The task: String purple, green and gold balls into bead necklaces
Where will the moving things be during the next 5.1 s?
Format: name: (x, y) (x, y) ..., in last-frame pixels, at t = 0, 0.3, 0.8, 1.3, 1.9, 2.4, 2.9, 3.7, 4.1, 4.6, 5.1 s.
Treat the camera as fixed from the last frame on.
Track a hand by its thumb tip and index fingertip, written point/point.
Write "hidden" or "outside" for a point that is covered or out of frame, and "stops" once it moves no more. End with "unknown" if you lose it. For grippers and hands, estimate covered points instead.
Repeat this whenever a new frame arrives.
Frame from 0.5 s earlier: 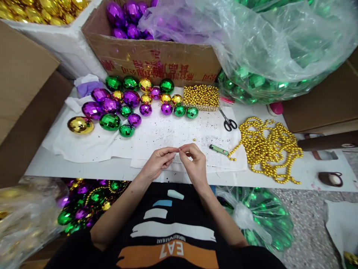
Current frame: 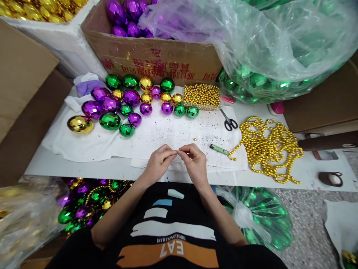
long needle with white thread: (178, 152) (182, 154) (158, 180) (180, 163) (177, 155) (181, 155) (186, 155) (178, 148) (178, 147) (184, 154) (184, 152)
short gold bead strand: (234, 151) (234, 151) (227, 144) (216, 145) (193, 145) stops
green lighter: (219, 149) (219, 149) (219, 149) (219, 149) (230, 150) (214, 128) stops
purple faceted ball: (146, 108) (146, 108) (146, 108) (146, 108) (146, 108) (146, 108) (147, 109) (162, 128) (164, 128) (175, 137) (171, 133)
left hand: (175, 154)/(181, 154) (176, 156)/(183, 156) (155, 176)/(154, 183) (176, 158)/(177, 163) (174, 154)/(178, 157) (182, 152)/(183, 155) (153, 106)/(151, 104) (155, 123)/(164, 122) (158, 125)/(166, 122) (171, 134)/(175, 130) (166, 131)/(171, 127)
right hand: (180, 150)/(179, 153) (188, 145)/(188, 148) outside unknown

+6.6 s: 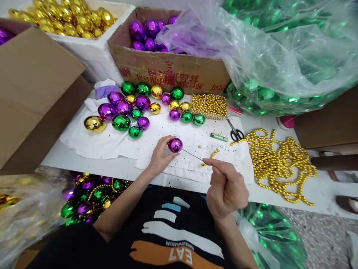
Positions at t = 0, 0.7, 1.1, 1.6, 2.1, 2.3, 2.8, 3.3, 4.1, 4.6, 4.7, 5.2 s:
long needle with white thread: (194, 155) (188, 152) (185, 153) (185, 136) (191, 135) (210, 140) (231, 144) (203, 149) (192, 145) (217, 144) (218, 143) (205, 133)
purple faceted ball: (176, 145) (176, 147) (176, 148) (192, 147) (202, 159) (206, 179) (212, 168) stops
small gold bead: hidden hidden hidden hidden hidden hidden (192, 139) (184, 141) (185, 137) hidden hidden hidden
left hand: (180, 152)/(176, 138) (180, 153)/(177, 140) (181, 153)/(178, 140) (175, 143)/(172, 134) (196, 131)/(198, 137) (200, 133)/(202, 133) (193, 138)/(193, 139) (182, 141)/(184, 140) (185, 136)/(186, 138) (196, 102)/(200, 106) (197, 102)/(200, 105) (187, 119)/(187, 117)
right hand: (213, 168)/(209, 163) (194, 158)/(189, 153) (191, 156)/(184, 151) (201, 153)/(197, 159) (210, 151)/(207, 147) (224, 149)/(221, 151) (247, 157)/(248, 162) (226, 157)/(225, 162) (207, 151)/(206, 155) (224, 149)/(221, 154) (224, 149)/(221, 154) (221, 151)/(219, 156)

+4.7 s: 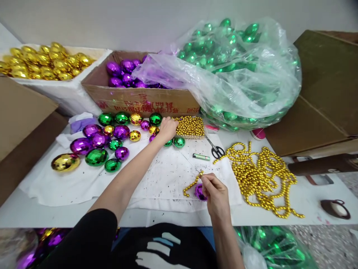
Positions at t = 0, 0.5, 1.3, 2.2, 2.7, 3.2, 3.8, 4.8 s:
long needle with white thread: (196, 169) (183, 159) (173, 164) (180, 168) (173, 181) (176, 173) (169, 191) (161, 192)
green faceted ball: (168, 143) (168, 143) (168, 143) (159, 157) (160, 169) (158, 164) (156, 172) (156, 173)
small gold bead: hidden (166, 144) (184, 178) (191, 177) hidden hidden hidden hidden
left hand: (175, 126)/(178, 129) (164, 146)/(165, 144) (168, 166)/(172, 159) (151, 152)/(164, 152) (155, 169)/(163, 165) (152, 162)/(160, 161) (149, 167)/(161, 168) (149, 168)/(160, 169)
right hand: (202, 176)/(201, 180) (199, 178)/(200, 182) (186, 180)/(187, 184) (193, 180)/(193, 184) (179, 184)/(177, 183) (186, 181)/(186, 184) (192, 205)/(188, 213) (169, 203)/(165, 200)

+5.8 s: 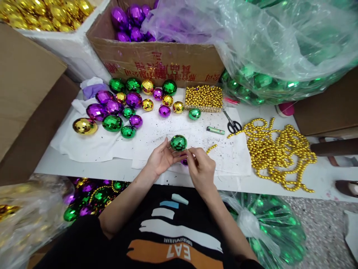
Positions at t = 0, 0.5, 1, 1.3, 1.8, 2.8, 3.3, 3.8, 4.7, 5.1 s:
long needle with white thread: (187, 149) (184, 133) (178, 114) (210, 121) (200, 133) (200, 135) (196, 134) (192, 111) (243, 99) (252, 101)
short gold bead strand: (211, 149) (211, 149) (211, 149) (205, 150) (197, 151) stops
purple faceted ball: (185, 161) (195, 155) (194, 157) (195, 155) (203, 140) stops
green faceted ball: (178, 143) (199, 140) (196, 143) (215, 143) (214, 147) (216, 151) (215, 151) (217, 147) (221, 137) (224, 145)
small gold bead: (181, 137) (181, 137) (181, 137) (180, 133) (179, 130) (179, 131) (177, 129) hidden hidden hidden
left hand: (169, 138)/(178, 139) (187, 130)/(191, 133) (185, 114)/(189, 116) (189, 137)/(191, 135) (177, 128)/(178, 127) (177, 130)/(179, 130) (177, 126)/(178, 125) (203, 113)/(209, 112) (201, 97)/(201, 93) (197, 87)/(195, 94)
right hand: (189, 152)/(185, 154) (210, 147)/(211, 138) (198, 137)/(195, 137) (227, 126)/(223, 127) (230, 136)/(227, 136) (232, 139)/(230, 142) (224, 138)/(221, 142) (202, 127)/(197, 128) (260, 120)/(251, 125) (273, 128)/(264, 130)

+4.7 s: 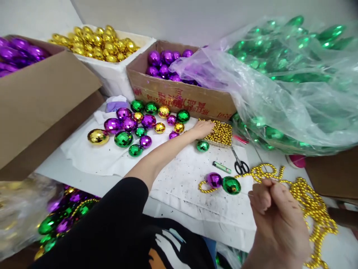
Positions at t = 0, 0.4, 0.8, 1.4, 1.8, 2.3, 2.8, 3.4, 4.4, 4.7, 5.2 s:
long needle with white thread: (257, 153) (267, 159) (250, 167) (262, 146) (241, 167) (216, 175) (208, 182) (189, 182) (181, 197) (180, 193) (176, 185)
green faceted ball: (231, 185) (233, 196) (231, 198) (227, 201) (229, 194) (226, 198) (225, 200) (209, 204) (201, 200) stops
gold faceted ball: (179, 128) (179, 128) (179, 128) (179, 128) (179, 128) (184, 135) (190, 142) (166, 164) stops
left hand: (212, 131)/(213, 127) (210, 123)/(207, 129) (198, 158)/(197, 159) (182, 154)/(182, 153) (174, 151)/(175, 152) (191, 137)/(192, 132) (191, 146)/(192, 142) (161, 162)/(169, 161) stops
right hand: (275, 182)/(265, 182) (290, 196)/(279, 193) (280, 200)/(266, 195) (285, 184)/(284, 189) (266, 186)/(267, 187) (256, 197)/(266, 205) (252, 199)/(252, 198) (221, 196)/(220, 197) (194, 221)/(189, 218) (191, 215)/(184, 210) (180, 195)/(174, 189)

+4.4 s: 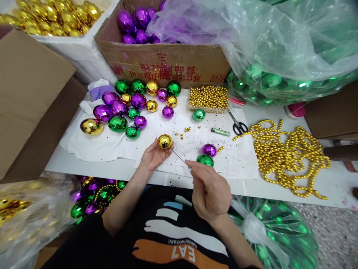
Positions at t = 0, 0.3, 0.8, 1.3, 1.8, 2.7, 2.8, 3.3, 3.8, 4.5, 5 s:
long needle with white thread: (179, 157) (178, 154) (174, 150) (173, 148) (174, 148) (174, 148) (179, 151) (176, 127) (206, 136) (185, 148) (185, 147)
gold faceted ball: (164, 142) (165, 142) (166, 143) (166, 142) (166, 143) (167, 144) (170, 145) (191, 161) (210, 166) (201, 176) (201, 175)
small gold bead: (176, 134) (176, 134) (176, 134) (176, 134) (176, 134) (176, 134) (176, 134) hidden hidden (170, 132) (169, 132)
left hand: (159, 137)/(169, 138) (159, 137)/(168, 137) (160, 139)/(168, 138) (160, 139)/(166, 136) (159, 139)/(166, 138) (161, 139)/(168, 138) (161, 137)/(170, 137) (169, 110)/(179, 99) (178, 134)/(179, 134) (167, 132)/(167, 130) (166, 132)/(166, 130)
right hand: (195, 174)/(188, 170) (191, 171)/(183, 166) (180, 158)/(172, 154) (179, 155)/(172, 150) (179, 153)/(173, 149) (179, 152)/(172, 150) (183, 153)/(177, 153) (194, 146)/(189, 148) (215, 151)/(211, 149) (202, 162)/(198, 162) (202, 162)/(198, 162)

